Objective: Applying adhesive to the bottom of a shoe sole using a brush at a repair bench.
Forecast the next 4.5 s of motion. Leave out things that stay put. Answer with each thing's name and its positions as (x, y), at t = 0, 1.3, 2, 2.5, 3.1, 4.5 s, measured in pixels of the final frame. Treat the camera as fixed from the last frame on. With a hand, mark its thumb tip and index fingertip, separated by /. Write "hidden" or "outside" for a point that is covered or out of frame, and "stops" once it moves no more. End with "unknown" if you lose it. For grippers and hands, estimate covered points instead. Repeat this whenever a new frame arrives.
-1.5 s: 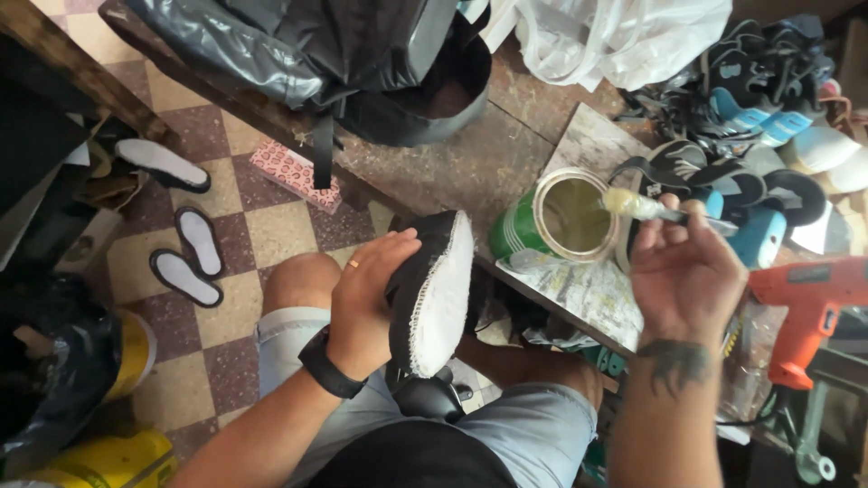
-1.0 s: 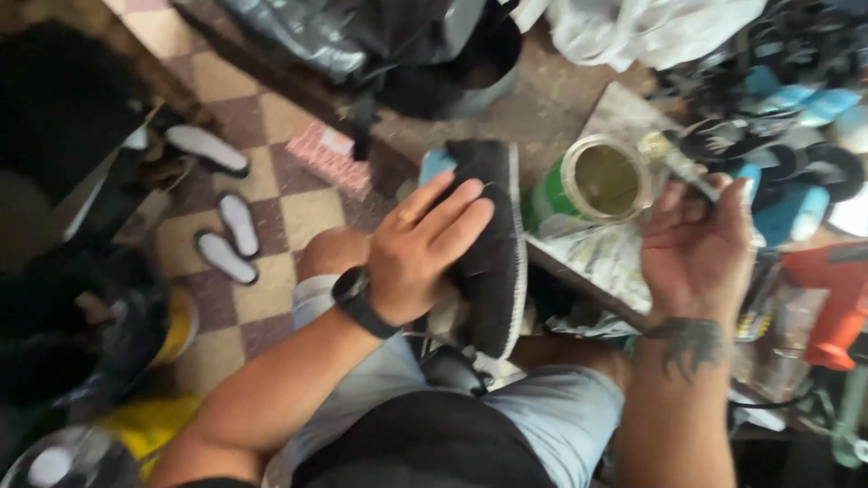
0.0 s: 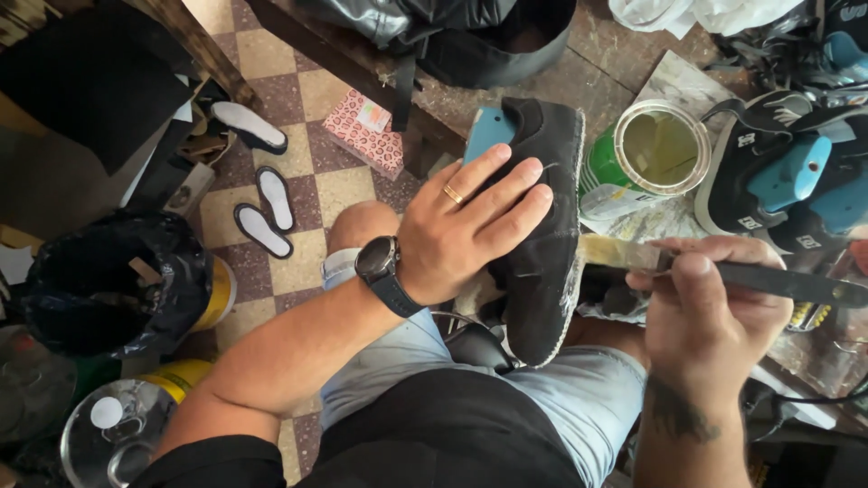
black sneaker on a blue last: (542, 230) (563, 257) (570, 269) (569, 271) (571, 280) (558, 231)
black-handled glue brush: (719, 271) (743, 258) (758, 249) (762, 259) (792, 211) (738, 276)
left hand: (529, 192)/(546, 193) (550, 227)/(563, 231) (555, 248)/(567, 252) (552, 252)/(566, 259) (559, 265)/(568, 271) (543, 190)/(566, 193)
right hand: (691, 262)/(693, 270) (717, 242)/(704, 250) (748, 229)/(737, 237) (751, 234)/(733, 236) (775, 180)/(769, 197) (710, 268)/(714, 261)

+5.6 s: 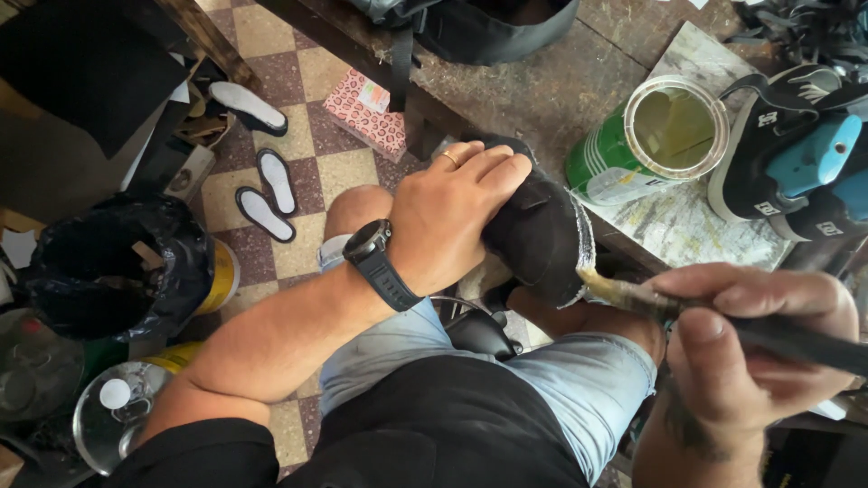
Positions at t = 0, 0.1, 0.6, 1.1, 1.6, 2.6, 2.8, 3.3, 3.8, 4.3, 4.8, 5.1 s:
black sneaker on a blue last: (532, 224) (530, 224) (531, 230) (509, 218) (508, 185) (530, 211) (529, 218) (542, 230) (545, 231) (544, 240) stops
black-handled glue brush: (726, 323) (718, 350) (685, 333) (675, 250) (688, 110) (800, 155) (785, 248) (764, 234) (742, 265) (739, 289) (736, 305) (754, 275)
left hand: (477, 206)/(524, 168) (480, 212)/(521, 167) (512, 211)/(527, 174) (496, 196)/(501, 159) (488, 184)/(502, 134) (475, 217)/(503, 167) (473, 218)/(502, 168) (479, 230)/(509, 179) (490, 256)/(490, 195) (496, 290)/(477, 228) (510, 307)/(484, 246) (519, 305)/(488, 249)
right hand: (703, 308)/(735, 305) (680, 327)/(719, 329) (639, 286)/(647, 295) (635, 241)/(636, 239) (667, 122)/(671, 103) (800, 152)/(809, 150) (787, 229)/(791, 227) (719, 217)/(749, 210) (723, 250)/(764, 235) (710, 273)/(768, 265) (680, 278)/(739, 276) (728, 264)/(777, 252)

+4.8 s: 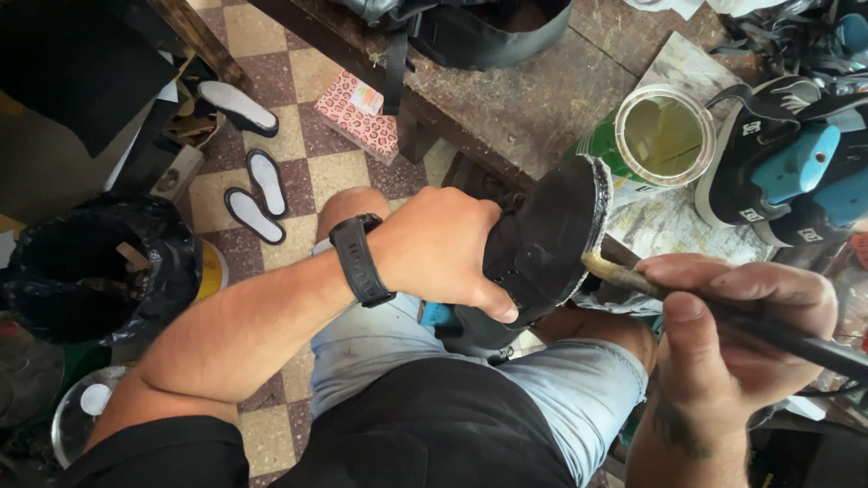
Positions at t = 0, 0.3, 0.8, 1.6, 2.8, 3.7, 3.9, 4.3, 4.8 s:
black sneaker on a blue last: (536, 251) (538, 251) (536, 246) (552, 237) (506, 224) (466, 218) (483, 225) (506, 232) (515, 242)
black-handled glue brush: (732, 317) (751, 288) (740, 304) (795, 233) (735, 263) (756, 141) (775, 148) (780, 150) (720, 240)
left hand: (509, 316)/(482, 254) (518, 314)/(486, 257) (523, 307)/(480, 249) (508, 299)/(478, 235) (481, 281)/(514, 205) (447, 219)/(443, 158) (473, 218)/(466, 157) (503, 224)/(497, 155) (512, 234)/(509, 159)
right hand: (678, 290)/(735, 289) (726, 278)/(772, 265) (676, 277)/(734, 268) (759, 223)/(804, 204) (678, 257)/(695, 250) (792, 143)/(783, 143) (808, 136)/(780, 155) (773, 140)/(773, 154) (684, 231)/(684, 225)

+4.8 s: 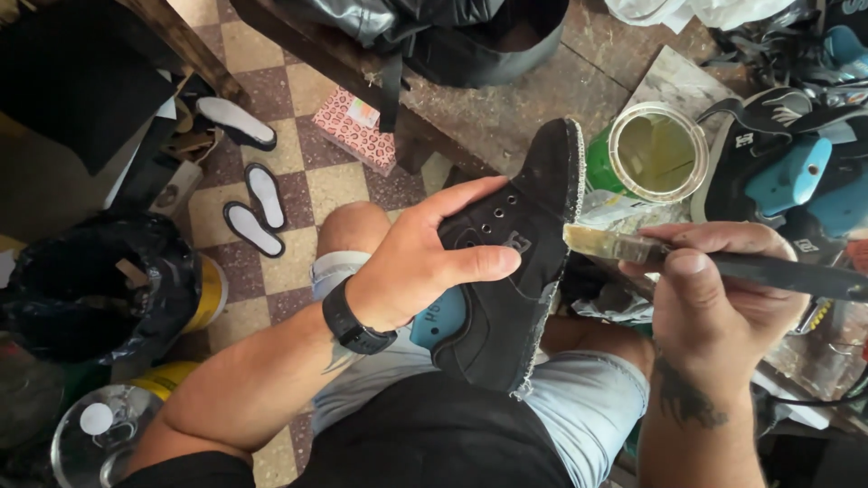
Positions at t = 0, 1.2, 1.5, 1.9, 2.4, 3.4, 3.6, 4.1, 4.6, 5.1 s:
black sneaker on a blue last: (515, 264) (512, 262) (517, 266) (516, 274) (521, 282) (523, 254) (520, 249) (516, 245) (491, 240) (479, 238)
black-handled glue brush: (719, 263) (706, 297) (718, 270) (726, 259) (746, 235) (707, 298) (703, 314) (705, 313) (628, 325) (789, 137)
left hand: (511, 258)/(507, 181) (511, 255)/(505, 176) (511, 264)/(509, 182) (511, 279)/(511, 189) (511, 296)/(515, 197) (522, 257)/(518, 165) (522, 245)/(513, 160) (517, 228)/(510, 159) (464, 202)/(506, 184) (440, 216)/(479, 176)
right hand: (683, 254)/(683, 246) (658, 286)/(664, 280) (680, 255)/(687, 254) (699, 241)/(700, 240) (730, 209)/(722, 215) (676, 290)/(688, 280) (662, 306)/(675, 295) (663, 311)/(673, 300) (592, 299)/(592, 297) (755, 136)/(732, 128)

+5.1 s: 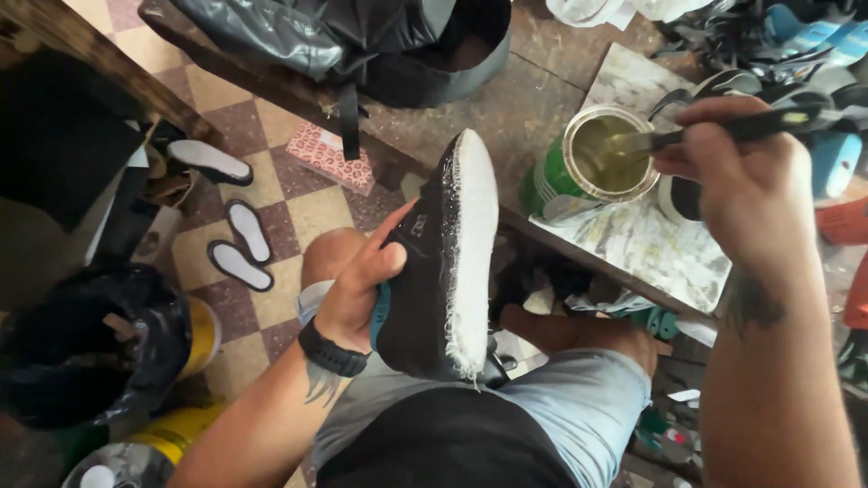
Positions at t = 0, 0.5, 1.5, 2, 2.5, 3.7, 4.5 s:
black sneaker on a blue last: (445, 264) (424, 255) (490, 204) (497, 221) (500, 221) (502, 243) (468, 230)
black-handled glue brush: (732, 130) (704, 139) (716, 231) (690, 199) (692, 241) (714, 358) (645, 314)
left hand: (400, 250)/(440, 201) (397, 234)/(398, 189) (483, 179)/(471, 126) (493, 203)/(476, 133) (491, 192)/(474, 134) (475, 194)/(510, 195) (432, 208)/(475, 190)
right hand: (700, 132)/(679, 126) (702, 137)/(705, 128) (696, 225)/(703, 212) (654, 182)/(676, 182) (666, 232)/(703, 214) (659, 336)/(714, 328) (591, 300)/(614, 283)

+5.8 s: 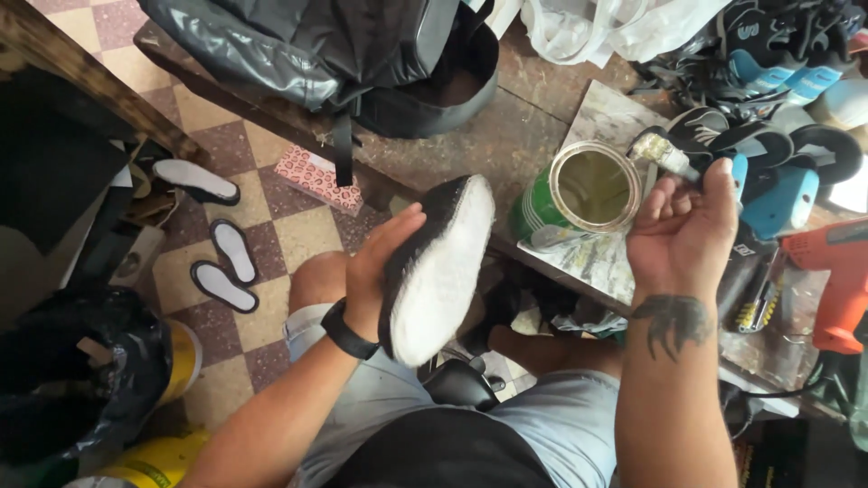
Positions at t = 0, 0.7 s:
black sneaker on a blue last: (437, 268) (476, 290)
black-handled glue brush: (692, 171) (699, 294)
left hand: (417, 250)/(418, 219) (452, 273)/(479, 294)
right hand: (720, 165)/(699, 193) (679, 289)/(699, 269)

